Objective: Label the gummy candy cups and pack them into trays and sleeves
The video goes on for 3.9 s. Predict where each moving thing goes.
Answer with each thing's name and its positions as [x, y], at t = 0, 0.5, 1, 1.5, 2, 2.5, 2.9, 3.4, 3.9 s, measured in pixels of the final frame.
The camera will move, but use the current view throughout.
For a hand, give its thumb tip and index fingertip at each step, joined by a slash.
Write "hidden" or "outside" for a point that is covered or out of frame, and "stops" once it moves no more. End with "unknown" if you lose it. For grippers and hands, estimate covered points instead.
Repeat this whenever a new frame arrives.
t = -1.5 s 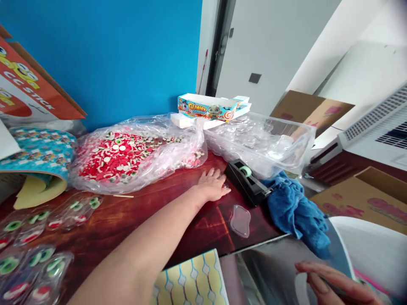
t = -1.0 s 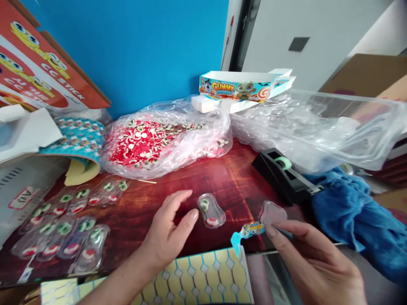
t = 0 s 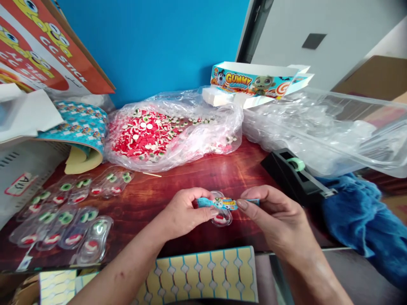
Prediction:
clear gummy candy cup: [220, 210] [220, 210] [220, 210] [216, 209] [219, 210] [193, 249] [185, 246] [206, 240] [200, 253]
blue printed sticker label: [226, 204] [222, 206] [219, 207] [217, 205] [219, 206] [191, 246] [178, 242] [201, 246] [197, 251]
left hand: [216, 211]/[215, 202] [214, 202]/[209, 209] [211, 206]/[204, 213] [211, 207]/[200, 200] [210, 211]/[200, 202] [199, 245]/[197, 245] [184, 243]/[183, 235] [177, 243]/[183, 235] [197, 245]/[201, 247]
right hand: [240, 202]/[246, 202] [231, 199]/[232, 205] [229, 200]/[229, 207] [226, 201]/[229, 187] [219, 196]/[226, 196] [209, 251]/[208, 204] [202, 255]/[200, 248] [211, 244]/[211, 221] [208, 252]/[204, 227]

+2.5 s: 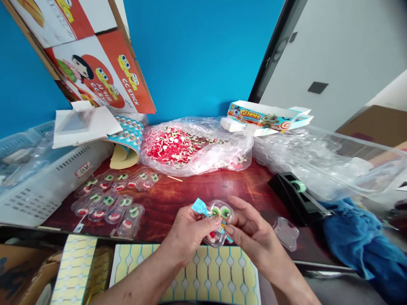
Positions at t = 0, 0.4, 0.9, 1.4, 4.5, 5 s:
blue printed sticker label: [216, 221] [207, 218] [223, 223] [219, 228] hidden hidden
blue and yellow label sheet: [188, 273] [188, 273] [188, 273] [188, 273] [259, 204] [197, 223]
left hand: [224, 216]/[220, 223] [213, 215]/[209, 216] [209, 214]/[209, 216] [220, 220]/[221, 227] outside/[271, 291] [185, 227]/[203, 210]
right hand: [229, 224]/[228, 197] [224, 227]/[221, 226] [230, 222]/[228, 211] [227, 228]/[223, 215] unknown

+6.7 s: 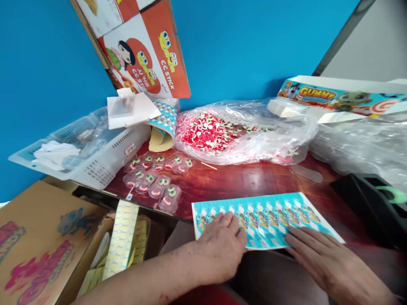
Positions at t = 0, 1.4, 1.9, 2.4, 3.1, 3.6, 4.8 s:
blue and yellow label sheet: [264, 222] [301, 238] [300, 231] [293, 225] stops
clear gummy candy cup: [169, 197] [169, 197] [169, 197] [171, 197] [183, 190] stops
blue printed sticker label: [202, 223] [230, 228] [232, 220] [233, 213] [193, 199] [190, 195] [189, 194]
left hand: [248, 253]/[244, 230] [222, 205]/[226, 210] [226, 196]/[230, 199] [168, 212]/[171, 204] [177, 195]/[181, 205] [180, 198]/[183, 196] [183, 197]/[186, 191]
right hand: [300, 254]/[288, 242] [238, 214]/[224, 206] unknown

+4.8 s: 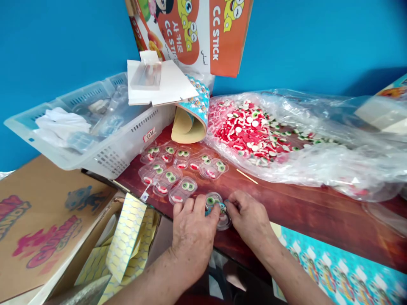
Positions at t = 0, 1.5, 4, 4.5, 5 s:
blue and yellow label sheet: [343, 273] [343, 273] [381, 291] [362, 269] [324, 244]
clear gummy candy cup: [217, 211] [316, 300] hidden hidden hidden
blue printed sticker label: [218, 208] [280, 273] hidden hidden hidden
blue printed sticker label: hidden hidden [292, 256] [286, 260] [279, 266]
left hand: [213, 215]/[217, 207] [305, 288]/[283, 260] [275, 229]/[275, 232] [276, 219]/[273, 221] [182, 209]/[181, 196]
right hand: [229, 201]/[230, 206] [298, 292]/[279, 271] [298, 236]/[283, 220] unknown

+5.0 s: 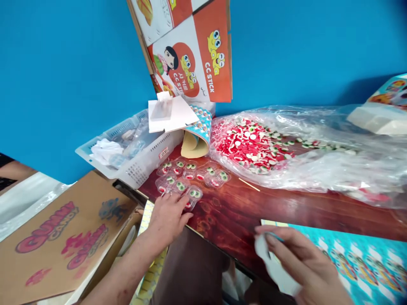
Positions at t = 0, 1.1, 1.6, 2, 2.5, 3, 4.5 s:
clear gummy candy cup: [191, 197] [209, 202] [209, 202] [209, 202] [206, 197] [209, 201] [218, 212]
blue printed sticker label: [270, 258] [208, 200] [209, 199] [209, 196] [210, 202] [206, 198] [218, 209]
left hand: [189, 211]/[188, 201] [199, 201]/[200, 198] [200, 200]/[204, 200] [205, 201]/[206, 198] [205, 205]/[207, 198] [197, 199]/[199, 196] [194, 195]/[198, 191]
right hand: [260, 235]/[258, 235] [218, 194]/[225, 199] [217, 195]/[220, 198] [217, 191]/[221, 195] [209, 198]/[210, 203] [215, 193]/[220, 197] [223, 202]/[235, 205]

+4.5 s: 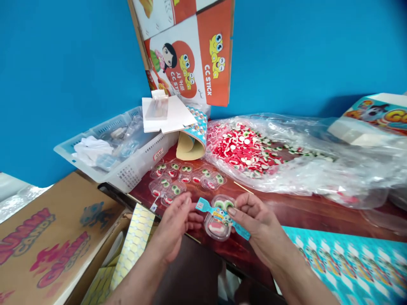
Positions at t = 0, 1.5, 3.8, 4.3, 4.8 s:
blue and yellow label sheet: [343, 266] [343, 266] [343, 266] [366, 272] [364, 276]
clear gummy candy cup: [220, 218] [307, 291] hidden hidden hidden
blue printed sticker label: [221, 215] [307, 290] hidden hidden hidden
clear gummy candy cup: [216, 181] [216, 181] [224, 184] [230, 201] [230, 201]
clear gummy candy cup: [202, 176] [202, 176] [205, 178] [209, 195] [209, 195]
blue printed sticker label: hidden hidden [309, 260] [302, 256] [345, 291]
left hand: [196, 200]/[197, 196] [310, 282]/[301, 277] [229, 189]/[222, 181] [288, 249]/[279, 230] [274, 230]/[272, 231]
right hand: [227, 208]/[237, 210] [328, 303]/[300, 290] [354, 298]/[330, 275] [296, 236]/[281, 227] outside

